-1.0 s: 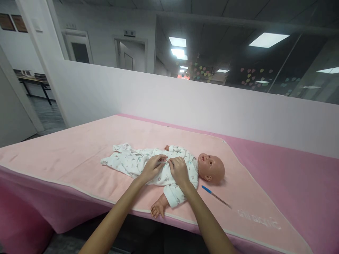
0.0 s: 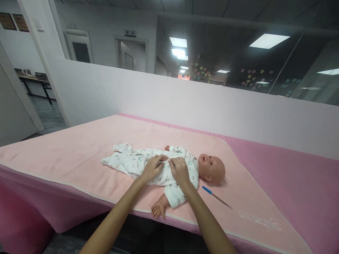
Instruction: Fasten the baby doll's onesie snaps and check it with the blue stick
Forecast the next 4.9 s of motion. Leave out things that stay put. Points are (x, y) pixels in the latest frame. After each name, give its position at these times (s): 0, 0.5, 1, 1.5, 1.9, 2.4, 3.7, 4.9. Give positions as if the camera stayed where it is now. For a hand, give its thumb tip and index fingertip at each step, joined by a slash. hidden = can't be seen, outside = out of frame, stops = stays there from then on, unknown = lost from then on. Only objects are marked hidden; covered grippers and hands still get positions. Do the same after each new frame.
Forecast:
left hand: (163, 164)/(169, 160) (163, 163)/(166, 163) (167, 165)/(168, 162) (158, 158)/(158, 154) (187, 156)/(188, 152) (192, 163)/(192, 163) (190, 163)/(192, 163) (180, 157)/(182, 157)
right hand: (171, 161)/(169, 163) (170, 161)/(169, 163) (174, 160)/(172, 162) (204, 184)/(201, 178) (228, 200)/(225, 202) (211, 188)/(210, 199) (202, 181)/(193, 173) (191, 160)/(187, 155)

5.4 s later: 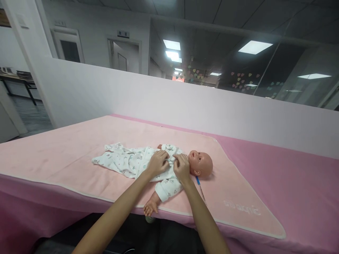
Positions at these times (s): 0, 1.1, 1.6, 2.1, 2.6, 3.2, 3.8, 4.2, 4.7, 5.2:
left hand: (166, 162)/(169, 160) (168, 158)/(170, 158) (169, 160)/(171, 158) (167, 158)/(168, 157) (156, 161)/(158, 161) (158, 161)/(160, 159) (155, 159)/(157, 158) (152, 158)/(154, 159) stops

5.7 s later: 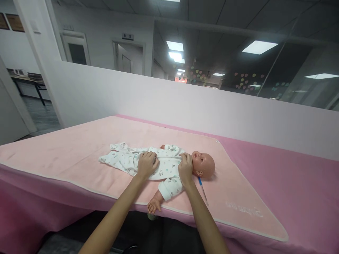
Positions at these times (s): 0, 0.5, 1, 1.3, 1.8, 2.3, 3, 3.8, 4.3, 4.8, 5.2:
thin stick with blue tip: (203, 190) (203, 190) (199, 171) (181, 150) hidden hidden hidden hidden hidden hidden hidden
left hand: (156, 158)/(157, 159) (181, 154)/(184, 155) (178, 145)/(176, 152) (179, 144)/(177, 152) (172, 149)/(175, 145) (171, 149)/(174, 146) stops
right hand: (185, 162)/(178, 155) (205, 195)/(204, 195) (207, 178)/(203, 177) (187, 152)/(184, 153) (178, 153)/(180, 151) (181, 152)/(179, 151) (182, 152)/(179, 154) (204, 151)/(201, 154) (214, 151)/(212, 150) (208, 152)/(203, 153) (209, 152)/(203, 155)

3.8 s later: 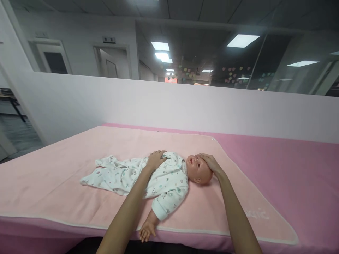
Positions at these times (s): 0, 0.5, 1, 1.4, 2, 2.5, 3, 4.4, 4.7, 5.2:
left hand: (166, 158)/(167, 153) (167, 158)/(167, 154) (167, 158)/(167, 154) (167, 158)/(167, 154) (166, 158)/(167, 154) (166, 158)/(167, 153) (166, 158)/(167, 154) (166, 158)/(167, 153) (167, 156)/(166, 151) (179, 164)/(178, 164)
right hand: (200, 155)/(197, 158) (211, 153)/(208, 151) (205, 155)/(200, 157) (205, 156)/(200, 158) (205, 155)/(200, 158) (214, 153)/(207, 151) (205, 156)/(200, 158) (207, 154)/(202, 157) (206, 155)/(200, 158) (207, 154)/(205, 155)

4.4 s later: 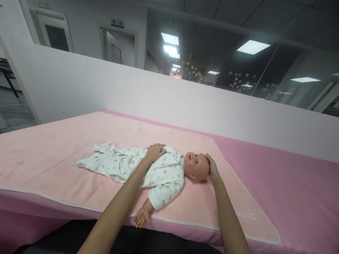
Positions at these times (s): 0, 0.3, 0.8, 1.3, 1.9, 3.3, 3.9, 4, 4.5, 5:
thin stick with blue tip: hidden hidden hidden hidden (182, 151) (202, 194) stops
left hand: (165, 152)/(166, 147) (166, 150)/(166, 145) (178, 159)/(176, 159) (169, 146)/(170, 150) (172, 151)/(175, 149) (175, 157)/(177, 156) (177, 158)/(178, 155) (177, 157)/(177, 155) (179, 161)/(180, 156) (176, 158)/(178, 154)
right hand: (206, 153)/(200, 155) (205, 154)/(198, 156) (206, 153)/(204, 154) (174, 154)/(175, 159) (197, 151)/(193, 157) (178, 161)/(174, 160) (179, 160)/(176, 156) stops

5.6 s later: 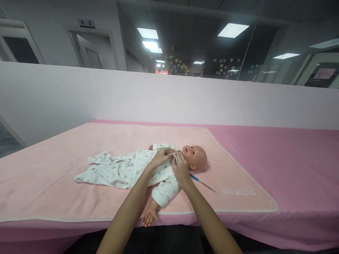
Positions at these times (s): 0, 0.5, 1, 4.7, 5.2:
right hand: (176, 157)/(173, 150) (176, 159)/(175, 150) (177, 156)/(175, 152) (176, 157)/(174, 158) (176, 157)/(174, 157)

